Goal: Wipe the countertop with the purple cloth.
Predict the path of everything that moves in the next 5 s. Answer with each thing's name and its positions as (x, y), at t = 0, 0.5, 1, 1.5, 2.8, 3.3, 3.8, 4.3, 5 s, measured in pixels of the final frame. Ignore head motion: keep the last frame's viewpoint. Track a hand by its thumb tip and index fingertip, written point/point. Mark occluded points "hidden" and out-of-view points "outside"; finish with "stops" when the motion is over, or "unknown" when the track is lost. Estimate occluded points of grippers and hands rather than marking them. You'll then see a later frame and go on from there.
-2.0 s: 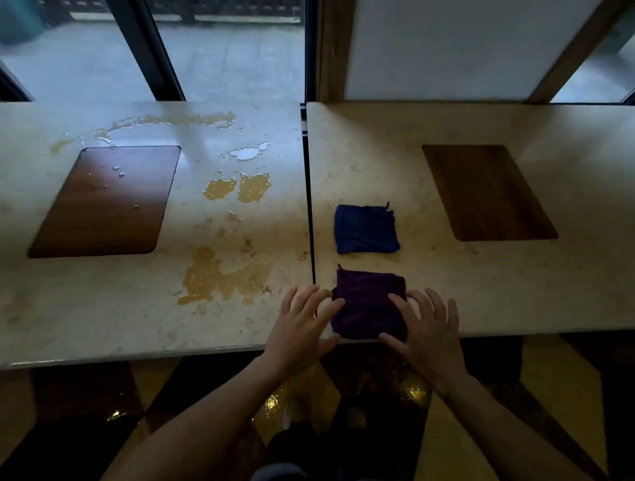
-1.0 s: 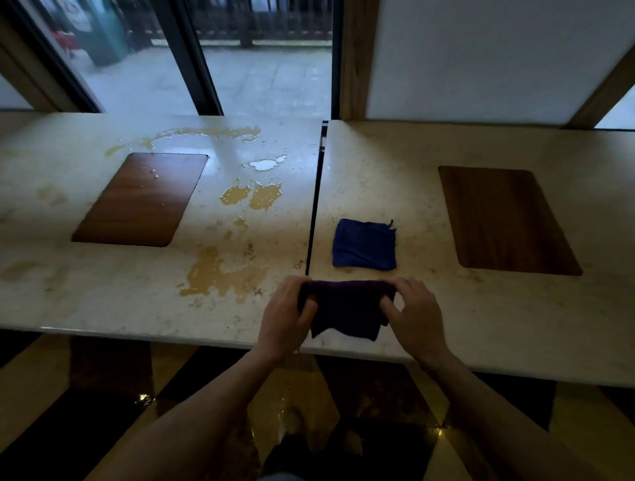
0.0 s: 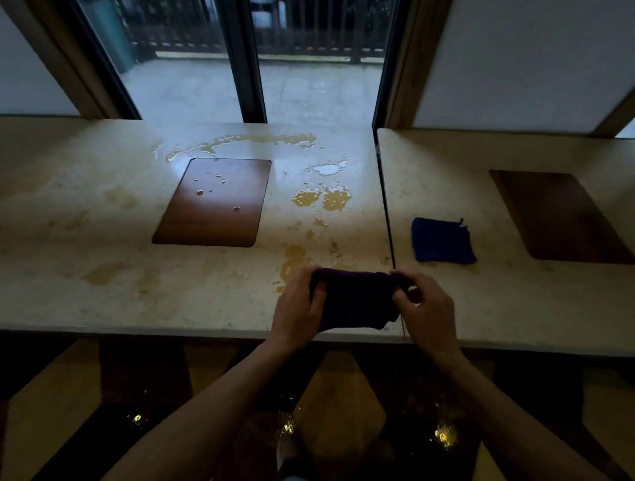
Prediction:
purple cloth: (356, 298) (377, 310) (373, 313) (365, 312) (358, 160) (349, 134) (334, 173) (340, 277) (297, 283)
left hand: (322, 280)/(325, 273) (342, 291)/(347, 284) (346, 286)/(346, 283) (286, 255)/(280, 247) (246, 223)/(234, 213) (246, 222)/(234, 210) (245, 218)/(234, 207) stops
right hand: (397, 289)/(393, 272) (412, 297)/(411, 289) (400, 288)/(404, 285) (343, 317)/(356, 290) (340, 153)/(354, 146) (329, 128)/(340, 125) (314, 171)/(321, 159) (318, 270)/(337, 254) (275, 266)/(306, 256)

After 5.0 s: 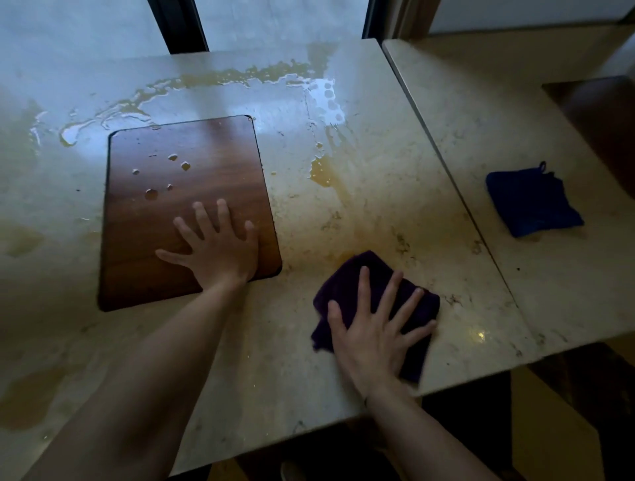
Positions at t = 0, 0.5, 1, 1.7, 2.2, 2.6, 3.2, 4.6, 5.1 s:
purple cloth: (375, 317) (345, 163) (324, 62) (305, 109) (358, 315) (329, 379) (301, 186) (236, 155) (261, 374)
left hand: (247, 223)/(222, 204) (250, 229)/(224, 213) (250, 232)/(221, 219) (248, 225)/(219, 208) (238, 230)/(223, 212) (166, 253)/(151, 227) (171, 249)/(154, 227) (175, 251)/(156, 220) (107, 278)/(94, 246)
right hand: (336, 302)/(373, 270) (308, 148)/(336, 132) (294, 56)/(314, 44) (280, 125)/(274, 102) (323, 334)/(319, 289) (282, 384)/(305, 336) (262, 179)/(283, 157) (201, 166)/(202, 140) (214, 391)/(239, 336)

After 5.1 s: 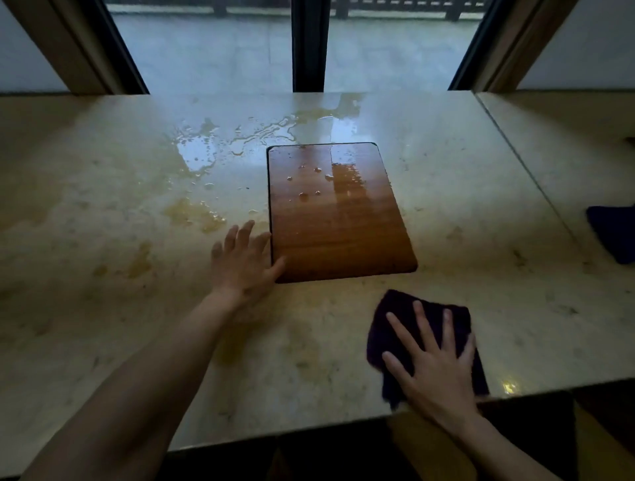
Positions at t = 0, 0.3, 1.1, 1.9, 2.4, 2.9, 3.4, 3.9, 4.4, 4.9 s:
purple cloth: (425, 347) (391, 375) (357, 150) (317, 137) (363, 294) (329, 392) (309, 223) (303, 110) (270, 129) (277, 275)
left hand: (281, 257)/(264, 232) (243, 238)/(221, 212) (238, 234)/(214, 225) (234, 239)/(214, 222) (235, 241)/(217, 216) (236, 241)/(218, 215) (234, 248)/(217, 224) (240, 249)/(218, 224) (236, 247)/(217, 220) (232, 240)/(217, 214)
right hand: (385, 356)/(395, 316) (346, 373)/(367, 333) (330, 139)/(346, 128) (292, 145)/(287, 128) (330, 307)/(333, 273) (294, 416)/(302, 369) (278, 212)/(298, 190) (276, 101)/(290, 93) (248, 136)/(245, 120) (250, 285)/(247, 252)

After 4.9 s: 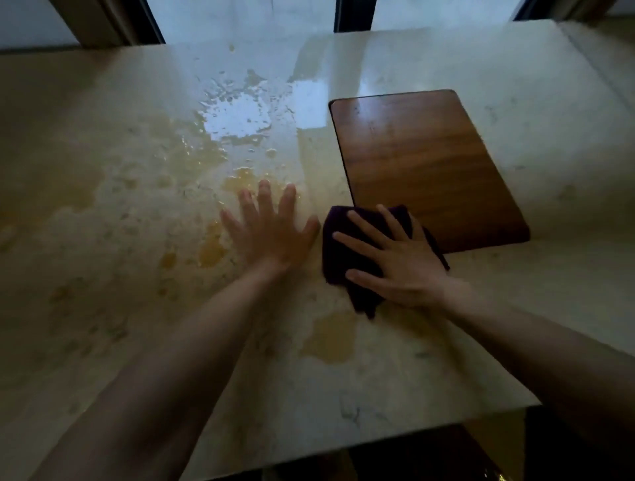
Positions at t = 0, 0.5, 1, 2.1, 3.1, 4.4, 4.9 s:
purple cloth: (381, 256) (410, 402) (340, 254) (297, 57) (315, 405) (265, 59) (217, 71)
left hand: (313, 217)/(288, 186) (315, 220)/(290, 191) (263, 187)/(251, 165) (167, 168)/(150, 146) (172, 205)/(154, 168) (172, 211)/(155, 182) (167, 204)/(145, 169)
right hand: (349, 269)/(339, 230) (367, 412)/(383, 361) (302, 238)/(324, 205) (264, 60)/(271, 46) (268, 390)/(303, 352) (233, 48)/(249, 36) (185, 79)/(182, 63)

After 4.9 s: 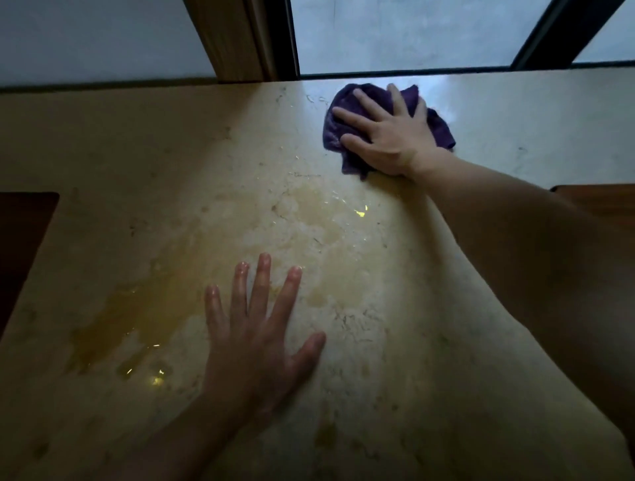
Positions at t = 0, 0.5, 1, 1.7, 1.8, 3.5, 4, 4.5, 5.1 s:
purple cloth: (385, 129) (407, 382) outside (390, 451) (392, 388) outside outside (331, 443) (372, 139)
left hand: (317, 328)/(289, 269) (303, 316)/(291, 266) (308, 331)/(292, 274) (290, 326)/(293, 276) (290, 324)/(292, 275) (183, 363)/(180, 309) unknown
right hand: (343, 140)/(337, 113) (357, 393)/(347, 338) outside (343, 399)/(394, 366) (348, 337)/(393, 306) outside outside (301, 390)/(358, 377) (334, 124)/(367, 108)

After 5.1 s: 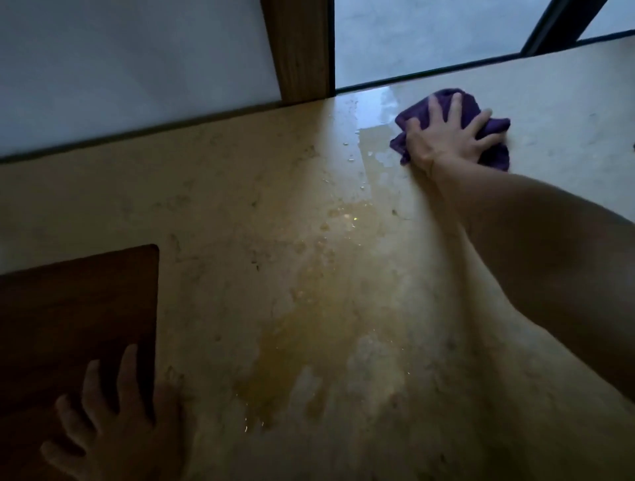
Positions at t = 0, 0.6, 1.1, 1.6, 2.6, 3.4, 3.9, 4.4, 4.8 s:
purple cloth: (452, 131) (381, 163) (418, 398) outside (389, 303) (333, 148) (322, 331) outside outside
left hand: (166, 372)/(133, 351) (163, 371)/(127, 345) (166, 364)/(138, 334) (183, 373)/(153, 341) (166, 380)/(130, 347) (161, 381)/(121, 348) (166, 371)/(132, 340) (166, 374)/(138, 340) (166, 379)/(132, 345)
right hand: (416, 123)/(437, 104) (342, 173)/(335, 145) (376, 429)/(360, 366) outside (348, 277)/(381, 247) (295, 157)/(292, 133) (284, 350)/(275, 305) outside outside

